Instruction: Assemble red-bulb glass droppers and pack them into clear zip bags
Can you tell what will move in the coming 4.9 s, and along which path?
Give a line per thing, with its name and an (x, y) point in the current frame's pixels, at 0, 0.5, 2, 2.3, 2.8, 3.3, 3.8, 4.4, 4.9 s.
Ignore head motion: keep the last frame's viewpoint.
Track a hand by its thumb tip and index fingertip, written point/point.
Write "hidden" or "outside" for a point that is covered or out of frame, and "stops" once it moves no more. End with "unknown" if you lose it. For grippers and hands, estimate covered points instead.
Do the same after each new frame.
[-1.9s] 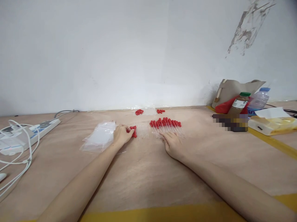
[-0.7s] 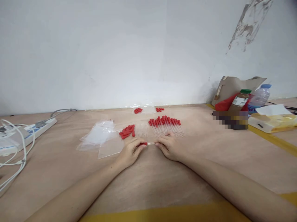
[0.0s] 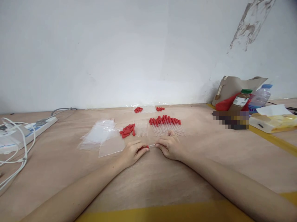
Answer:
red rubber bulb: hidden hidden hidden hidden (141, 139) (148, 148) (146, 143) (149, 148) (149, 150)
clear glass dropper tube: hidden hidden hidden hidden (147, 128) (162, 136) (154, 143) (155, 147) (155, 149)
left hand: (148, 148)/(149, 149) (147, 148)/(150, 147) (141, 141)/(142, 141) (134, 133)/(131, 135) (139, 142)/(137, 141) (150, 149)/(150, 148) (148, 145)/(149, 144) (150, 149)/(152, 148) (151, 151)/(153, 150)
right hand: (158, 144)/(157, 147) (155, 146)/(157, 151) (148, 127)/(152, 129) (147, 127)/(151, 127) (148, 125)/(149, 126) (164, 137)/(160, 135) (160, 145)/(157, 144) (160, 145)/(157, 147) (158, 147)/(156, 150)

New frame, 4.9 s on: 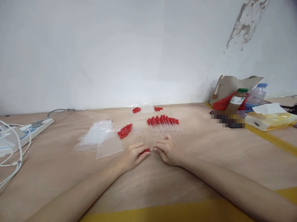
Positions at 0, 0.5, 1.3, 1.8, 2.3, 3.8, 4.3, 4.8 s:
red rubber bulb: (147, 150) (160, 125) (156, 123) hidden hidden hidden hidden hidden
clear glass dropper tube: (152, 150) (164, 131) hidden hidden hidden hidden hidden hidden
red rubber bulb: hidden hidden hidden hidden (122, 124) (146, 143) (148, 149) (147, 151)
clear glass dropper tube: hidden hidden hidden hidden (162, 131) (153, 143) (154, 146) (154, 149)
left hand: (149, 152)/(151, 150) (141, 146)/(144, 140) (141, 146)/(143, 145) (142, 147)/(144, 145) (127, 125)/(124, 125) (146, 143)/(148, 144) (149, 148)/(152, 149) (150, 151)/(151, 152)
right hand: (156, 148)/(154, 150) (166, 132)/(165, 134) (154, 123)/(155, 125) (144, 127)/(146, 127) (163, 131)/(162, 132) (159, 144)/(156, 144) (158, 145)/(154, 145) (158, 148)/(157, 151)

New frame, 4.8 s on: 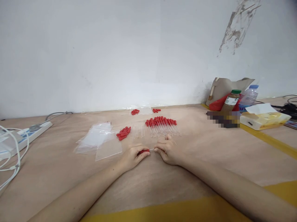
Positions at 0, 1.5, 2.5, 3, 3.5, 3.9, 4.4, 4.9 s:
red rubber bulb: (146, 151) (174, 123) (174, 123) (174, 123) hidden hidden hidden hidden
clear glass dropper tube: hidden hidden hidden (160, 132) (162, 134) (154, 136) (150, 143) (149, 146)
left hand: (149, 152)/(150, 152) (145, 149)/(148, 149) (144, 148)/(146, 148) (130, 128)/(127, 129) (131, 126)/(129, 128) (142, 143)/(142, 142) (143, 146)/(145, 145) (144, 148)/(145, 148)
right hand: (156, 148)/(156, 152) (171, 124)/(171, 126) (145, 128)/(146, 128) (162, 134)/(162, 133) (163, 136)/(163, 137) (162, 139)/(156, 137) (156, 143)/(151, 142) (155, 146)/(151, 147)

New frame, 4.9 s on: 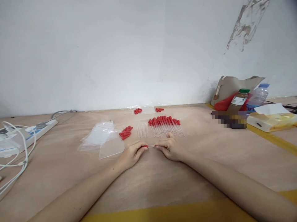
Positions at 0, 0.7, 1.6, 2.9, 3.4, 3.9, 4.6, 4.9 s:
red rubber bulb: (145, 146) (145, 146) (161, 122) hidden hidden hidden hidden hidden
red rubber bulb: hidden hidden hidden hidden (129, 127) (143, 134) (146, 144) (146, 147)
clear glass dropper tube: hidden hidden hidden (149, 129) (163, 137) (163, 138) (154, 146) (153, 148)
left hand: (147, 147)/(148, 148) (149, 148)/(150, 148) (148, 148)/(149, 149) (125, 130)/(123, 130) (131, 128)/(127, 130) (139, 134)/(138, 136) (145, 145)/(149, 145) (146, 148)/(149, 148)
right hand: (158, 146)/(154, 147) (157, 146)/(154, 147) (160, 123)/(162, 126) (151, 127)/(153, 128) (167, 140)/(169, 143) (164, 139)/(165, 141) (158, 148)/(157, 149) (158, 150)/(156, 152)

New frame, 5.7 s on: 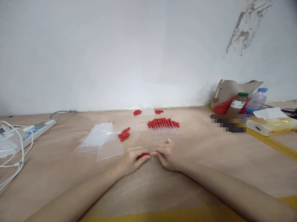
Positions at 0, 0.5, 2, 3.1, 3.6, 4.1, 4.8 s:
red rubber bulb: (145, 155) (158, 131) hidden hidden hidden hidden hidden
clear glass dropper tube: (153, 154) (165, 135) hidden hidden hidden hidden hidden
red rubber bulb: hidden hidden hidden (139, 145) (142, 144) (143, 149) (143, 155)
clear glass dropper tube: hidden hidden (141, 133) (154, 139) (151, 145) (151, 149) (151, 153)
left hand: (149, 156)/(151, 156) (144, 142)/(145, 138) (131, 129)/(127, 129) (144, 145)/(140, 145) (142, 145)/(143, 143) (145, 150)/(147, 150) (148, 156)/(149, 157)
right hand: (155, 152)/(156, 157) (166, 136)/(164, 140) (143, 132)/(146, 131) (161, 142)/(157, 142) (158, 147)/(156, 148) (157, 148)/(154, 150) (155, 152)/(156, 156)

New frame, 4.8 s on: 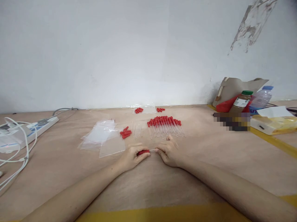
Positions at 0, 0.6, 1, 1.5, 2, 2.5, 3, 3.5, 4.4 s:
red rubber bulb: (144, 152) (155, 126) (153, 125) (148, 126) hidden hidden hidden hidden hidden
clear glass dropper tube: (153, 150) (160, 131) hidden hidden hidden hidden hidden hidden hidden
red rubber bulb: hidden hidden hidden hidden (121, 125) (126, 121) (146, 146) (146, 146) (146, 151)
clear glass dropper tube: hidden hidden hidden hidden (140, 130) (154, 125) (157, 142) (154, 146) (153, 150)
left hand: (149, 153)/(151, 154) (145, 151)/(147, 149) (146, 151)/(151, 148) (146, 151)/(150, 150) (127, 127)/(123, 128) (129, 124)/(127, 125) (148, 147)/(150, 147) (148, 148)/(150, 148) (150, 152)/(152, 153)
right hand: (157, 149)/(157, 153) (158, 133)/(160, 138) (151, 126)/(153, 131) (146, 128)/(147, 129) (142, 128)/(144, 127) (158, 127)/(158, 127) (163, 144)/(159, 144) (161, 146)/(157, 147) (157, 149)/(158, 154)

